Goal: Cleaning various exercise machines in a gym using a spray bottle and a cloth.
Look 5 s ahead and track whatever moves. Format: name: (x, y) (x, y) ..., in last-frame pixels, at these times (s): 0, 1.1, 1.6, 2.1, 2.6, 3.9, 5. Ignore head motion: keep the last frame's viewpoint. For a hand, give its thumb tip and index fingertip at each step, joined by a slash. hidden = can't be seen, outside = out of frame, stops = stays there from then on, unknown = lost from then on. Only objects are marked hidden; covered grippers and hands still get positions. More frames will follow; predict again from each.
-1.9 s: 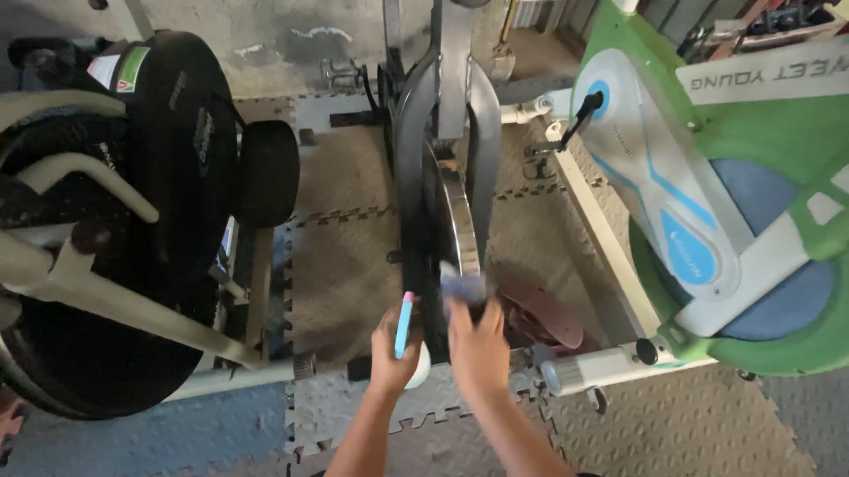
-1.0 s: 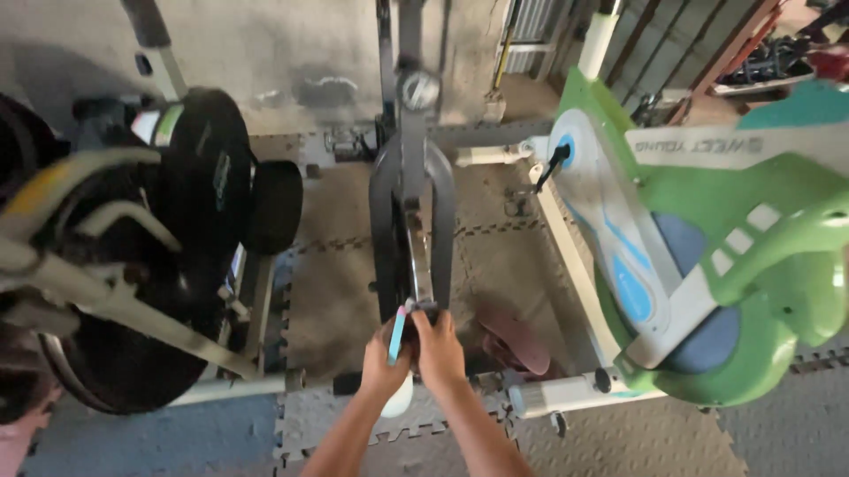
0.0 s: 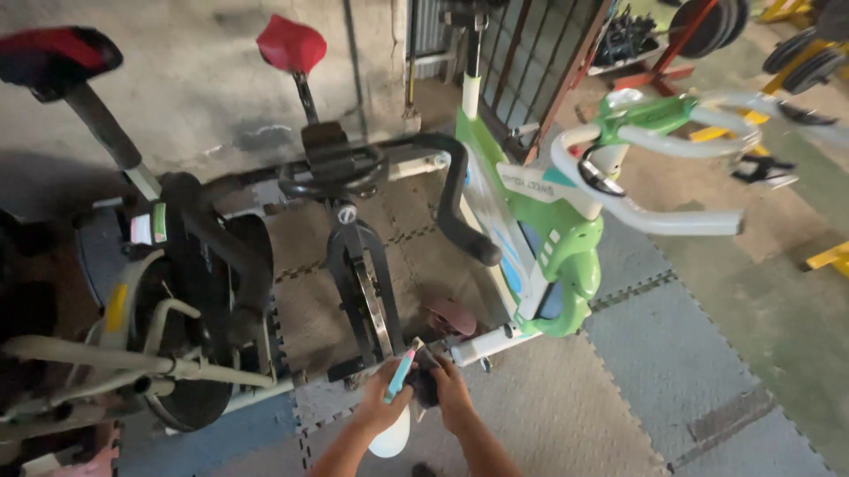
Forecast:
white spray bottle with teal and pink nozzle: (393, 408) (168, 454) (142, 409) (183, 334) (209, 298) (204, 271) (188, 275)
gray-blue cleaning cloth with pale edge: (426, 375) (221, 282) (222, 266) (194, 238) (170, 201) (267, 174) (382, 132)
left hand: (407, 388)/(412, 364) (177, 412)/(164, 363) (149, 372)/(148, 311) (209, 304)/(185, 243) (249, 277)/(227, 210) (221, 267)/(210, 218) (219, 258)/(223, 229)
right hand: (433, 366)/(428, 355) (236, 265)/(237, 262) (236, 260)/(229, 263) (203, 234)/(188, 228) (177, 190)/(163, 183) (274, 195)/(277, 190) (388, 141)/(392, 141)

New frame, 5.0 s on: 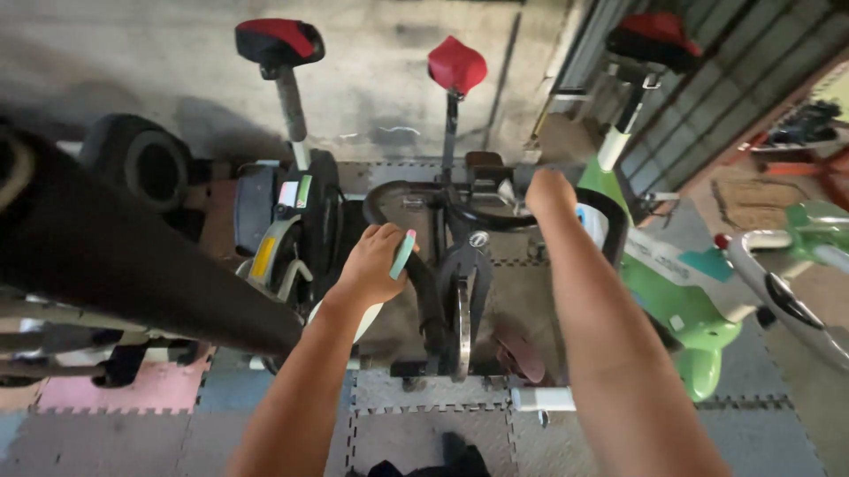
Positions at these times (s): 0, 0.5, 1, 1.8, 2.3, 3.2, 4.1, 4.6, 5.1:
white spray bottle with teal and pink nozzle: (379, 276) (373, 290) (380, 289) (398, 278) (379, 311) (295, 439) (301, 395) (322, 395) (305, 395)
gray-blue cleaning cloth with pale edge: (533, 182) (479, 193) (474, 192) (486, 171) (443, 229) (459, 279) (396, 360) (195, 211) (274, 282)
left hand: (402, 269)/(411, 249) (404, 271)/(411, 261) (399, 273)/(410, 262) (412, 271)/(419, 243) (402, 295)/(389, 239) (315, 417)/(301, 376) (328, 339)/(274, 274) (355, 348)/(306, 275) (346, 357)/(320, 280)
right hand: (537, 191)/(538, 191) (474, 199)/(487, 167) (466, 204)/(485, 167) (481, 168)/(493, 161) (460, 254)/(454, 249) (467, 302)/(461, 282) (419, 377)/(394, 350) (117, 179)/(188, 128) (195, 243)/(247, 210)

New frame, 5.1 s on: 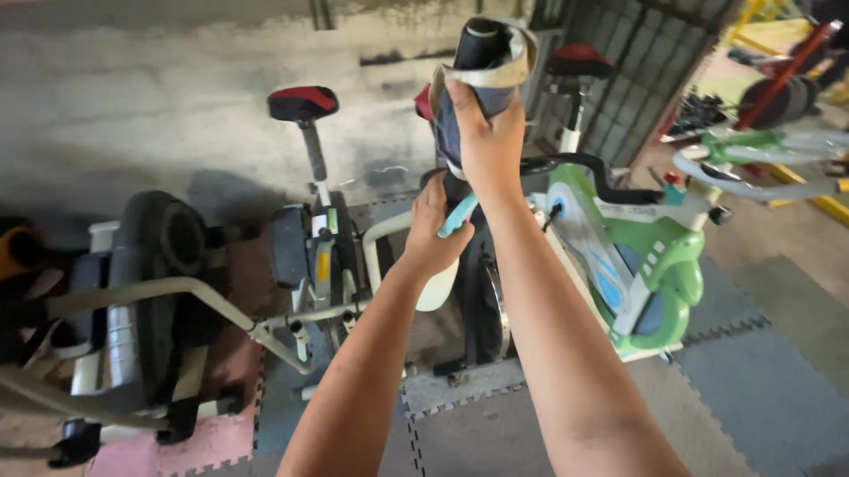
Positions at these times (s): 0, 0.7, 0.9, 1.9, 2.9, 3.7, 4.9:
white spray bottle with teal and pink nozzle: (443, 254) (443, 252) (440, 248) (425, 295) (387, 288) (389, 276) (381, 275)
gray-blue cleaning cloth with pale edge: (480, 99) (473, 128) (464, 127) (451, 193) (481, 194) (488, 221) (422, 222)
left hand: (465, 222)/(445, 170) (472, 217)/(454, 175) (467, 215)/(446, 167) (432, 258)/(413, 205) (397, 266)/(401, 234) (404, 266)/(410, 250) (399, 266)/(406, 246)
right hand: (453, 81)/(466, 70) (441, 129)/(462, 117) (436, 136)/(450, 119) (421, 200)/(434, 180) (446, 200)/(453, 184) (462, 215)/(505, 196) (444, 235)/(443, 224)

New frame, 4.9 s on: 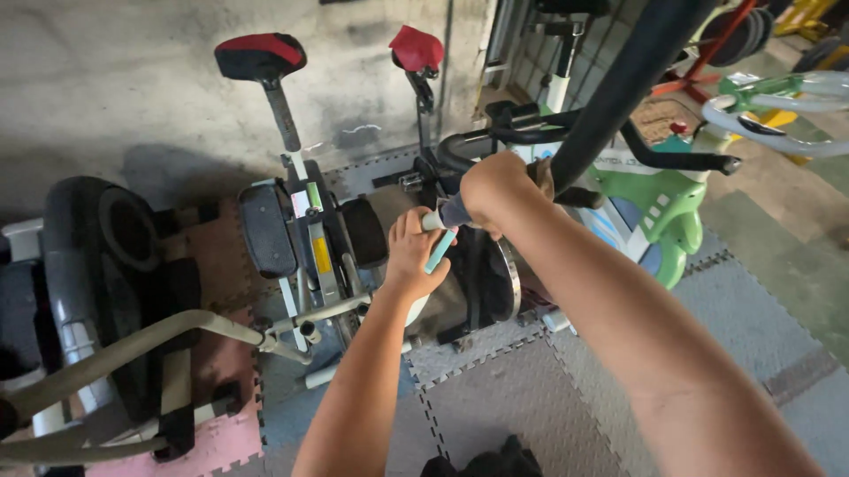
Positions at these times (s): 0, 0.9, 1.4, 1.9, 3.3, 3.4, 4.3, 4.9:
white spray bottle with teal and pink nozzle: (427, 274) (423, 295) (420, 302) (427, 302) (421, 334) (415, 333) (348, 352) (343, 359)
gray-blue cleaning cloth with pale edge: (464, 208) (457, 224) (461, 219) (425, 231) (447, 227) (441, 222) (418, 261) (423, 289)
left hand: (445, 262)/(452, 238) (444, 266)/(439, 217) (442, 277)/(441, 230) (447, 285)/(446, 250) (434, 306)/(423, 276) (429, 308)/(414, 276) (358, 342)/(358, 316) (356, 350)/(352, 320)
right hand: (494, 222)/(489, 207) (454, 219)/(456, 201) (460, 259)/(459, 216) (461, 242)/(455, 240) (411, 238)/(412, 227) (415, 253)/(412, 238) (400, 290)/(397, 276) (401, 308)/(405, 299)

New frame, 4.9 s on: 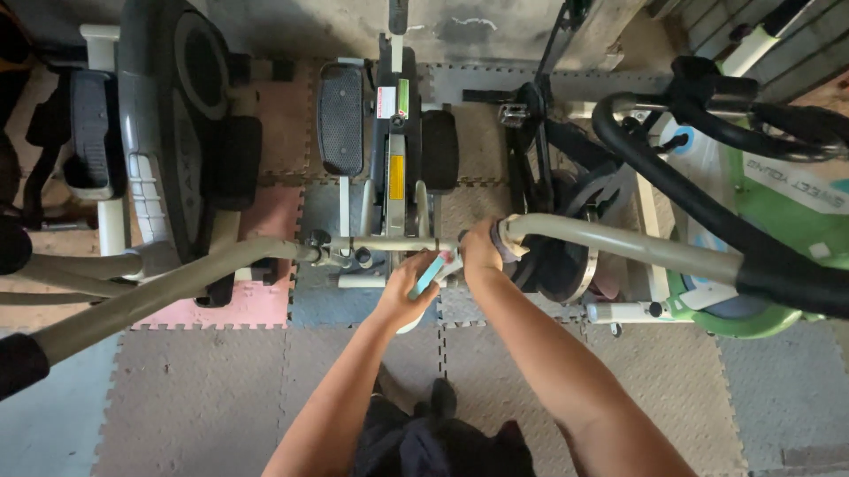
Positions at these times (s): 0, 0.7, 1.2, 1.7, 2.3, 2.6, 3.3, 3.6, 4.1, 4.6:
white spray bottle with teal and pink nozzle: (421, 290) (400, 293) (407, 311) (421, 342) (425, 371) (405, 373) (346, 353) (349, 334) (357, 292) (358, 286)
gray-blue cleaning cloth with pale edge: (505, 238) (495, 251) (481, 270) (472, 320) (464, 331) (444, 332) (416, 351) (420, 333) (428, 227) (421, 220)
left hand: (436, 286)/(441, 254) (413, 292)/(426, 261) (424, 307)/(429, 283) (434, 338)/(444, 313) (436, 368)/(431, 346) (419, 376)/(421, 340) (360, 355)/(369, 320) (362, 334)/(370, 304) (373, 298)/(380, 266) (375, 293)/(384, 264)
right hand: (476, 249)/(481, 241) (473, 258)/(476, 251) (451, 278)/(457, 253) (488, 316)/(479, 307) (483, 336)/(465, 328) (451, 344)/(441, 331) (428, 358)/(416, 350) (427, 342)/(418, 335) (400, 253)/(421, 223) (424, 244)/(418, 214)

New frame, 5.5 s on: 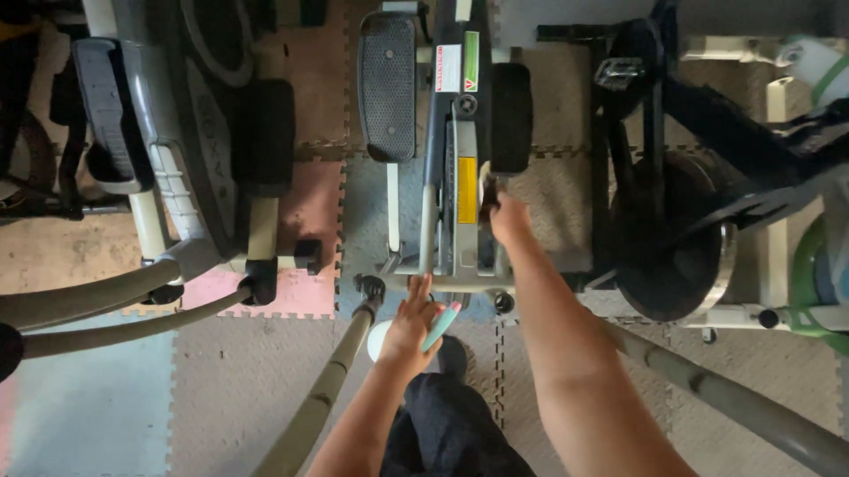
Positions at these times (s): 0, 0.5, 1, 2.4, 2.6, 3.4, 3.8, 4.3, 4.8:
gray-blue cleaning cloth with pale edge: (490, 193) (495, 239) (507, 255) (492, 274) (499, 258) (454, 182) (449, 142) (450, 165) (450, 219)
right hand: (493, 207)/(497, 198) (499, 267)/(490, 247) (505, 288)/(509, 267) (490, 286)/(495, 271) (489, 260)/(504, 245) (463, 206)/(447, 179) (459, 152)/(451, 126) (465, 193)/(452, 176) (464, 241)/(453, 229)

